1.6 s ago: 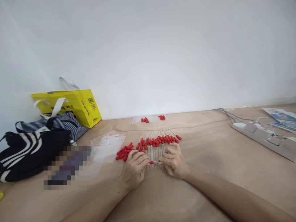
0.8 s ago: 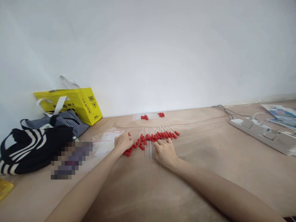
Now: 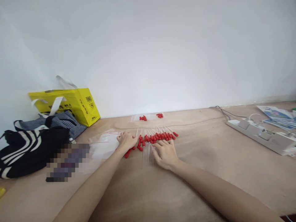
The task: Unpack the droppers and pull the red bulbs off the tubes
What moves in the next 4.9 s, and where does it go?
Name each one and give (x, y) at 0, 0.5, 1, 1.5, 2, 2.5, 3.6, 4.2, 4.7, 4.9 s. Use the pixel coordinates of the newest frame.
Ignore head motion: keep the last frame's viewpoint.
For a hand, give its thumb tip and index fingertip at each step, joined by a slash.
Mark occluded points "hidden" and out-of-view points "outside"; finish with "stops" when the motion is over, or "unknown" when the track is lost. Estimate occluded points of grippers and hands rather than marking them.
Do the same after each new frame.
red rubber bulb: (140, 148) (143, 151) (148, 155) (149, 159) (148, 160) (126, 141) hidden hidden hidden hidden
clear glass dropper tube: (137, 133) (154, 144) (154, 154) (154, 159) (153, 159) (157, 144) hidden hidden hidden hidden
red rubber bulb: hidden hidden hidden hidden hidden hidden hidden (145, 152) (150, 155) (150, 158)
clear glass dropper tube: hidden hidden hidden hidden hidden hidden (141, 132) (153, 149) (155, 155) (155, 157)
left hand: (136, 136)/(134, 141) (145, 151)/(145, 152) (149, 155)/(149, 156) (148, 159)/(148, 160) (147, 159)/(149, 161) (127, 141)/(129, 140) (141, 135)/(139, 142) (145, 152)/(145, 153) (148, 155)/(152, 154) (148, 157)/(151, 158)
right hand: (154, 150)/(154, 149) (161, 147)/(160, 140) (155, 154)/(152, 152) (155, 158)/(155, 159) (156, 158)/(155, 159) (162, 148)/(156, 145) (153, 157)/(155, 156) (155, 153)/(152, 145) (157, 154)/(154, 155) (156, 156)/(155, 158)

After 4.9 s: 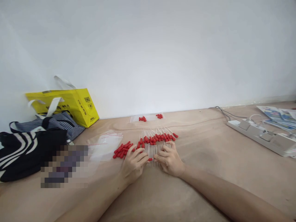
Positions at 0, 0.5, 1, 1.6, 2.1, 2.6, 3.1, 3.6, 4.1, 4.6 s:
red rubber bulb: (150, 160) (136, 150) (128, 144) hidden hidden hidden hidden hidden hidden hidden
clear glass dropper tube: (155, 159) (158, 147) (158, 151) hidden hidden hidden hidden hidden hidden hidden
red rubber bulb: hidden hidden hidden (141, 140) (139, 141) (135, 140) (134, 144) (147, 152) (150, 156) (150, 157)
clear glass dropper tube: hidden hidden hidden (142, 133) (141, 134) (138, 134) (139, 136) (154, 151) (155, 156) (155, 157)
left hand: (148, 159)/(151, 160) (133, 152)/(137, 148) (130, 142)/(130, 140) (140, 142)/(137, 147) (138, 139)/(134, 146) (133, 142)/(134, 143) (132, 146)/(133, 147) (144, 154)/(146, 153) (149, 156)/(149, 157) (148, 157)/(149, 159)
right hand: (156, 158)/(154, 159) (166, 149)/(160, 146) (161, 150)/(157, 152) (163, 146)/(163, 149) (166, 148)/(164, 149) (159, 153)/(162, 145) (163, 178)/(156, 145) (158, 156)/(155, 145) (156, 155)/(155, 157) (157, 157)/(157, 158)

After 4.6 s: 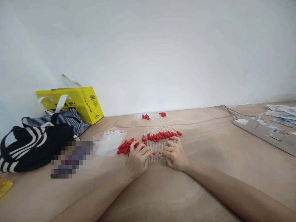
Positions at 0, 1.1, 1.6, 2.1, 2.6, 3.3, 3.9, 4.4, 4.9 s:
red rubber bulb: (153, 154) (137, 155) (136, 156) (136, 156) hidden hidden hidden hidden hidden
clear glass dropper tube: (158, 154) (164, 155) hidden hidden hidden hidden hidden hidden hidden
red rubber bulb: hidden (143, 139) (141, 138) (140, 137) (152, 155) (139, 156) (137, 153) hidden hidden
clear glass dropper tube: hidden hidden (144, 131) (144, 131) (158, 155) (158, 152) (159, 151) hidden hidden
left hand: (151, 153)/(152, 155) (138, 149)/(136, 152) (145, 136)/(142, 138) (139, 137)/(140, 139) (152, 156)/(153, 155) (137, 155)/(140, 154) (138, 149)/(136, 150) (142, 141)/(141, 142) (142, 133)/(140, 136)
right hand: (160, 153)/(160, 155) (168, 151)/(163, 151) (172, 144)/(167, 143) (168, 143)/(164, 138) (159, 155)/(155, 155) (162, 152)/(159, 152) (160, 148)/(156, 149) (155, 154)/(153, 152) (166, 143)/(164, 143)

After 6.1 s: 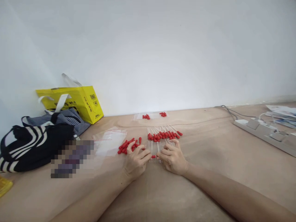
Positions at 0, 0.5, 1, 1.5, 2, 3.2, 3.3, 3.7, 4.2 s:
red rubber bulb: (153, 157) (137, 146) hidden hidden hidden hidden hidden hidden hidden
clear glass dropper tube: (158, 157) (163, 142) (165, 151) hidden hidden hidden hidden hidden hidden
clear glass dropper tube: hidden hidden hidden hidden (150, 130) (158, 153) (158, 155) (157, 156) (158, 154)
left hand: (149, 155)/(152, 158) (136, 146)/(140, 147) (141, 148)/(138, 149) (143, 141)/(141, 143) (151, 133)/(147, 137) (152, 155)/(154, 152) (152, 155)/(154, 154) (149, 155)/(151, 158) (144, 152)/(147, 155)
right hand: (159, 155)/(159, 158) (168, 145)/(164, 145) (166, 144)/(163, 148) (158, 156)/(159, 154) (164, 174)/(158, 146) (159, 153)/(158, 153) (160, 153)/(158, 155) (160, 155)/(159, 158) (164, 151)/(162, 154)

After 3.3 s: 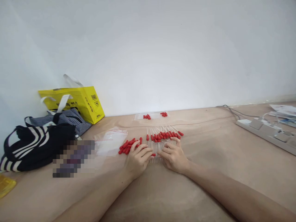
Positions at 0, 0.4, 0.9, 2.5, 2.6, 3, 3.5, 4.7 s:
clear glass dropper tube: (158, 155) (157, 157) (158, 154) (169, 150) hidden hidden hidden hidden
red rubber bulb: hidden hidden hidden hidden (149, 138) (144, 131) (152, 149) (154, 156)
clear glass dropper tube: hidden hidden hidden hidden hidden (147, 123) (159, 149) (158, 155)
left hand: (153, 155)/(154, 155) (150, 155)/(152, 158) (144, 153)/(148, 156) unknown
right hand: (161, 153)/(159, 155) (161, 155)/(159, 158) (164, 152)/(163, 154) (170, 142)/(166, 141) (171, 140)/(168, 140) (170, 141)/(167, 140) (160, 150)/(158, 143) (161, 154)/(160, 156)

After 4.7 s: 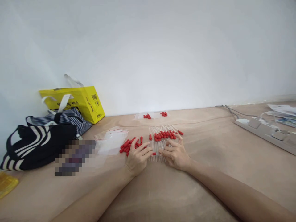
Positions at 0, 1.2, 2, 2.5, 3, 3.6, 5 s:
red rubber bulb: (154, 154) (127, 141) hidden hidden hidden hidden hidden
clear glass dropper tube: (159, 154) (168, 145) hidden hidden hidden hidden hidden
red rubber bulb: (150, 138) (150, 138) (150, 138) (149, 137) (149, 144) (154, 149) (131, 142)
clear glass dropper tube: (150, 131) (150, 131) (150, 131) (150, 129) (159, 143) (158, 148) (167, 146)
left hand: (152, 152)/(154, 155) (130, 142)/(130, 138) (142, 137)/(141, 139) (150, 134)/(149, 136) (148, 144)/(148, 145) (154, 149)/(156, 147) (134, 142)/(134, 139)
right hand: (162, 152)/(160, 155) (170, 144)/(163, 143) (171, 139)/(168, 142) (175, 136)/(173, 139) (166, 143)/(163, 134) (161, 147)/(155, 148) (170, 144)/(165, 144)

